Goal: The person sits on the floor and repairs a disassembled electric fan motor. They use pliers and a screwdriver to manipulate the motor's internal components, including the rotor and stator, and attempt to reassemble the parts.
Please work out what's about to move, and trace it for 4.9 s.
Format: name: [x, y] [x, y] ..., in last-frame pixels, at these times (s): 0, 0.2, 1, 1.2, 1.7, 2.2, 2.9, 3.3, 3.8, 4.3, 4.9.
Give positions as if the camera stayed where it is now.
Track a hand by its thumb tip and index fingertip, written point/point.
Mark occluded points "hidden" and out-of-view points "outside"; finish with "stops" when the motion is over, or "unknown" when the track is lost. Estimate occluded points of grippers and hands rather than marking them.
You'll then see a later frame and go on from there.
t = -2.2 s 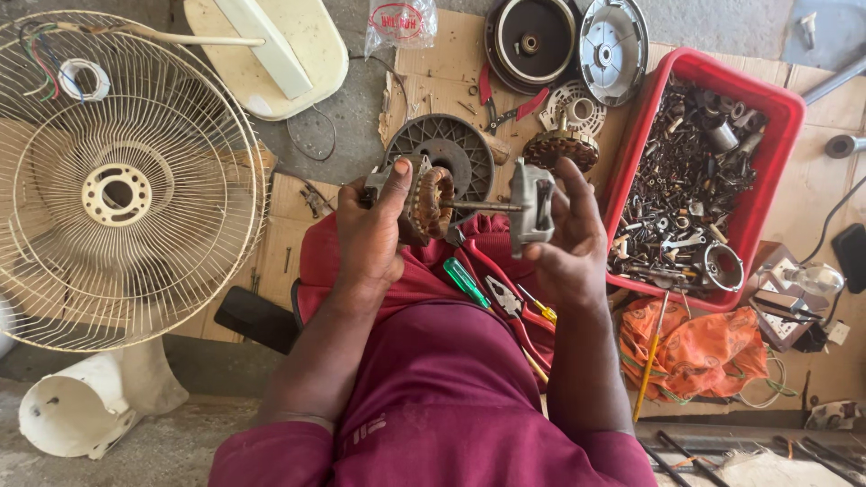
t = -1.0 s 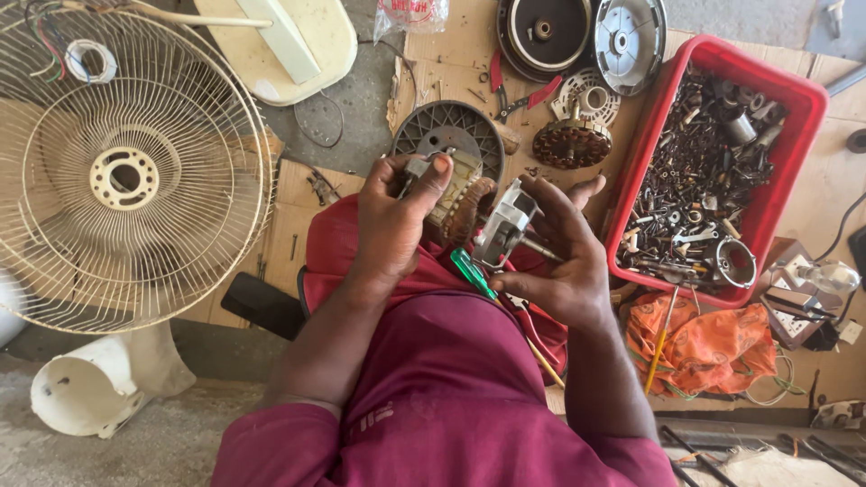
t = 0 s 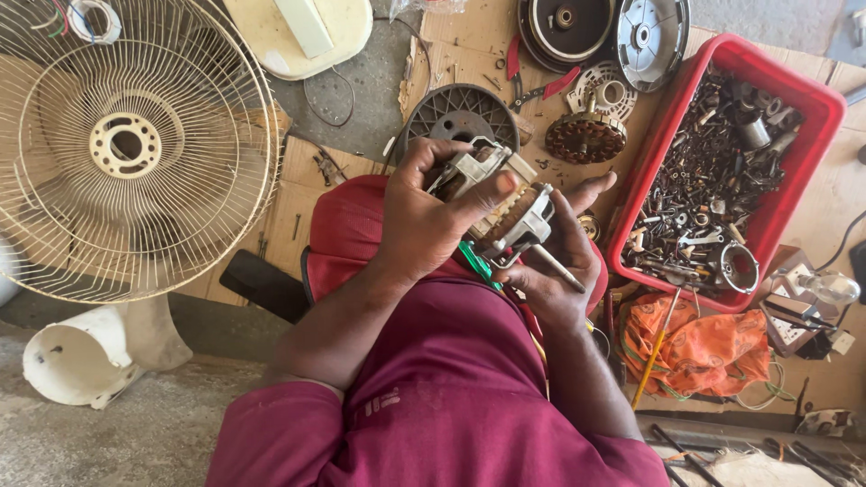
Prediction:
fan motor body with copper stator: [487, 193] [487, 194] [483, 191] [484, 189] [483, 188] [485, 191] [491, 207] [483, 207] [475, 213] [473, 216] [472, 223]
silver motor end cover: [521, 229] [522, 227] [512, 220] [510, 219] [507, 220] [506, 220] [499, 208] [480, 192] [471, 193] [470, 192] [469, 201]
red-handled combination pliers: [549, 317] [549, 317] [549, 317] [549, 317] [549, 317] [549, 317] [549, 317] [549, 317] [549, 317] [514, 308] [591, 226]
small yellow screwdriver: [577, 310] [577, 310] [577, 310] [577, 310] [577, 310] [577, 310] [577, 310] [576, 300] [559, 294] [560, 295] [534, 330]
left hand: [506, 182]/[471, 154] [507, 182]/[476, 154] [511, 183]/[476, 153] [512, 180]/[477, 151] [506, 174]/[475, 147] [515, 222]/[483, 149] [487, 234]/[507, 189] [443, 174]/[503, 176] [428, 165]/[494, 164] [434, 157]/[503, 187] [441, 170]/[505, 198]
right hand: [510, 279]/[551, 191] [513, 280]/[553, 190] [497, 270]/[543, 180] [493, 272]/[541, 182] [487, 270]/[538, 185] [487, 277]/[544, 201] [564, 276]/[570, 239] [567, 328]/[583, 325] [558, 316]/[555, 296] [550, 317]/[555, 309] [652, 282]/[676, 210]

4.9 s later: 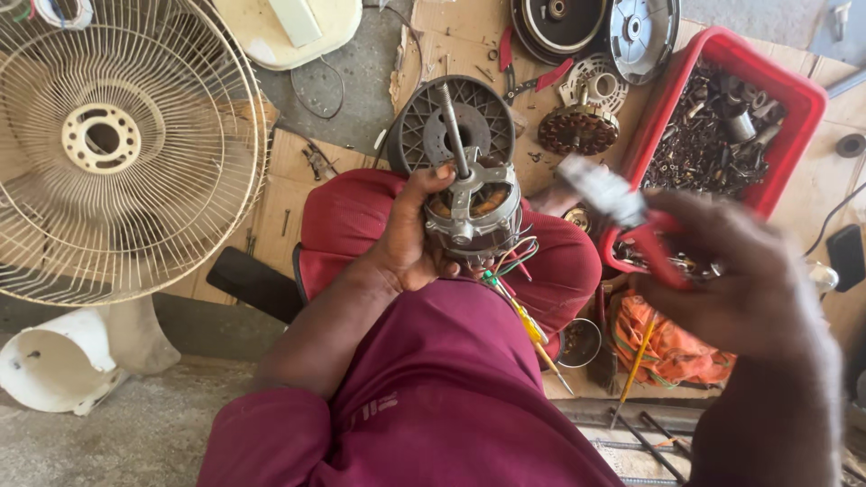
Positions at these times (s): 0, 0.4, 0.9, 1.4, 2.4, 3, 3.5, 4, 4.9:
fan motor body with copper stator: [474, 219] [480, 225] [480, 223] [472, 219] [487, 222] [492, 212] [500, 206] [462, 155] [463, 174]
silver motor end cover: [471, 198] [479, 205] [477, 202] [469, 196] [497, 206] [510, 193] [513, 188] [494, 148] hidden
red-handled combination pliers: [633, 223] [744, 160] [562, 220] [575, 277] [563, 290] stops
left hand: [443, 165]/[507, 194] [451, 179]/[503, 184] [444, 173]/[508, 182] [439, 161]/[503, 186] [481, 194]/[496, 215] [505, 174]/[509, 213] [507, 173]/[514, 209] [494, 169]/[462, 172] [454, 193]/[443, 143]
right hand: [653, 279]/[679, 206] [673, 230]/[697, 162] [588, 282]/[580, 214] [572, 320]/[593, 262] [525, 151]/[514, 128] [579, 114]/[563, 103] [570, 104]/[559, 94] [484, 204]/[514, 125] [518, 168]/[466, 145]

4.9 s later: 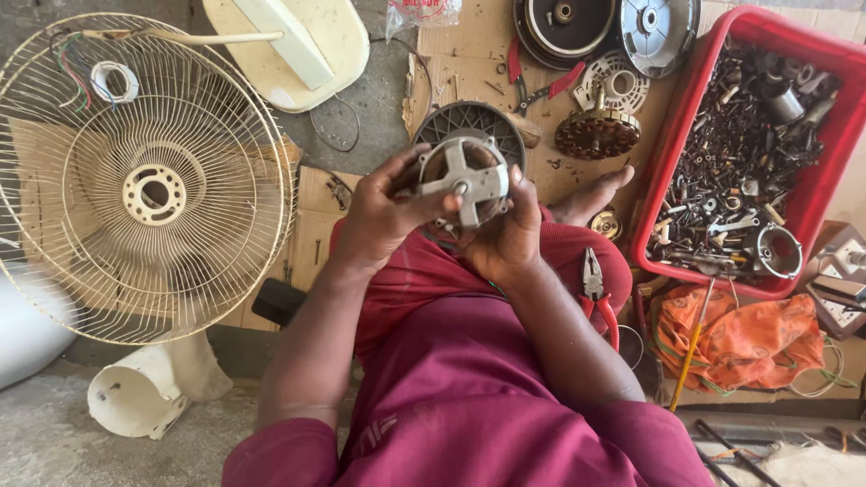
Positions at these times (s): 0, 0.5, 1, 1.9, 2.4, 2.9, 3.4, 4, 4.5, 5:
fan motor body with copper stator: [463, 184] [477, 161] [473, 167] stops
small oil bottle with red cap: hidden hidden hidden [495, 134] [494, 67] [474, 58] stops
long thin motor screw: hidden hidden hidden [486, 125] [488, 131] [490, 137] [510, 149] [510, 170] [508, 159] hidden
left hand: [452, 205]/[443, 155] [477, 167]/[444, 137] [555, 190]/[566, 83] [319, 220]/[321, 189] [384, 238]/[359, 219] [378, 235]/[360, 217] [379, 221]/[361, 204] [379, 223]/[364, 206] [381, 229]/[368, 212] [379, 221]/[363, 201]
right hand: [519, 172]/[469, 153] [523, 166]/[474, 210] [586, 164]/[576, 94] [490, 156]/[493, 137] [486, 100]/[498, 80] [497, 140]/[500, 132] [511, 136]/[509, 128] [538, 167]/[527, 167] [523, 162]/[515, 156] [500, 111]/[498, 105]

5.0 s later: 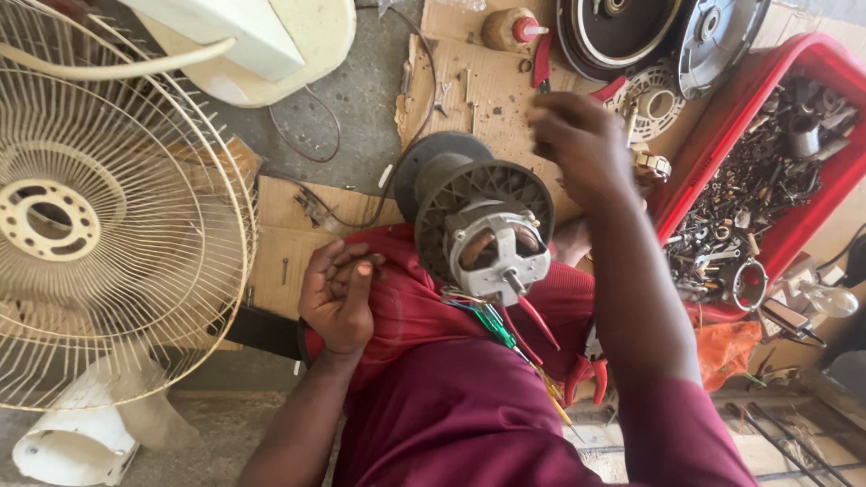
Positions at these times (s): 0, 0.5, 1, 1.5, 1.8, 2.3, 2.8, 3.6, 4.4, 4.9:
fan motor body with copper stator: [497, 250] [497, 250] [497, 250] [471, 243] [464, 250] [469, 243] [493, 257] [522, 237] [540, 212] [530, 257]
silver motor end cover: [487, 218] [487, 218] [489, 220] [492, 223] [483, 224] [480, 219] [503, 225] hidden hidden hidden
long thin motor screw: [468, 84] [475, 104] [540, 101] [620, 237] [619, 240] [617, 236] [628, 257] [613, 296] [574, 289] [571, 307]
left hand: [360, 265]/[338, 236] [363, 268]/[342, 242] [517, 366]/[484, 267] [471, 296]/[471, 206] [460, 304]/[450, 200] [468, 293]/[440, 179] [517, 265]/[481, 193] [528, 265]/[467, 193] [490, 210]/[489, 180] [484, 170]/[485, 142]
right hand: [539, 123]/[537, 106] [470, 109]/[478, 108] [536, 119]/[534, 113] [615, 243]/[624, 208] [620, 242]/[627, 208] [622, 239]/[624, 204] [637, 247]/[649, 227] [636, 283]/[658, 277] [602, 281]/[618, 279] [587, 290]/[605, 295]

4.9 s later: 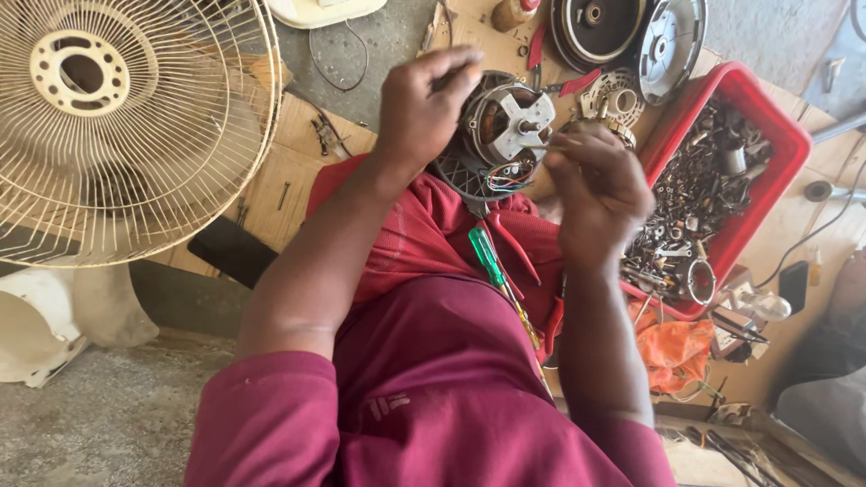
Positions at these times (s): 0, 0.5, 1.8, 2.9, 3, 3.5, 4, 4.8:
long thin motor screw: [544, 146] [481, 117] hidden hidden hidden hidden hidden hidden
left hand: [476, 71]/[478, 52] [456, 121]/[461, 106] [473, 131]/[480, 103] [472, 173]/[471, 152] [470, 175]/[467, 154] [470, 180]/[468, 155] [490, 198]/[495, 178] [376, 138]/[517, 127]
right hand: [553, 159]/[568, 153] [491, 127]/[494, 118] [530, 178]/[533, 161] [521, 185]/[538, 177] [518, 185]/[530, 181] [516, 181]/[526, 184] [525, 195]/[530, 180] [564, 281]/[554, 232]

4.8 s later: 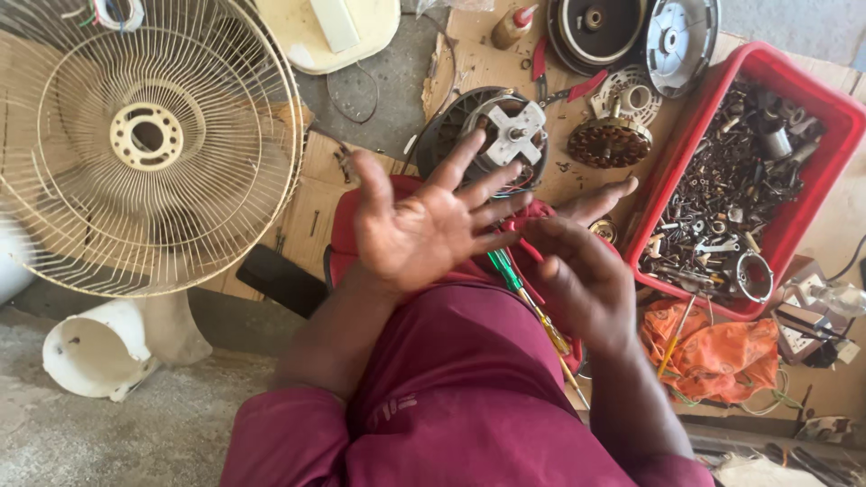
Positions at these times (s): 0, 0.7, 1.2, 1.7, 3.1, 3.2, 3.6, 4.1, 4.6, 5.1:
green-handled screwdriver: [510, 275] [508, 286] [566, 248] [777, 122] [683, 150] [686, 149] [672, 168] [693, 162] [669, 149] [678, 155]
left hand: [357, 158]/[483, 130] [385, 150]/[539, 142] [508, 172]/[518, 127] [573, 207]/[610, 177] [568, 203]/[563, 151] [562, 186]/[580, 165] [552, 184]/[572, 166] [552, 183]/[561, 171] [525, 180]/[560, 172] [556, 193]/[568, 154]
right hand: [549, 263]/[542, 222] [499, 268]/[510, 253] [570, 261]/[558, 236] outside/[825, 108] [594, 176]/[628, 159] [573, 180]/[622, 143] [571, 185]/[622, 164] [604, 195]/[618, 168] [605, 186]/[619, 162] [572, 180]/[614, 160]

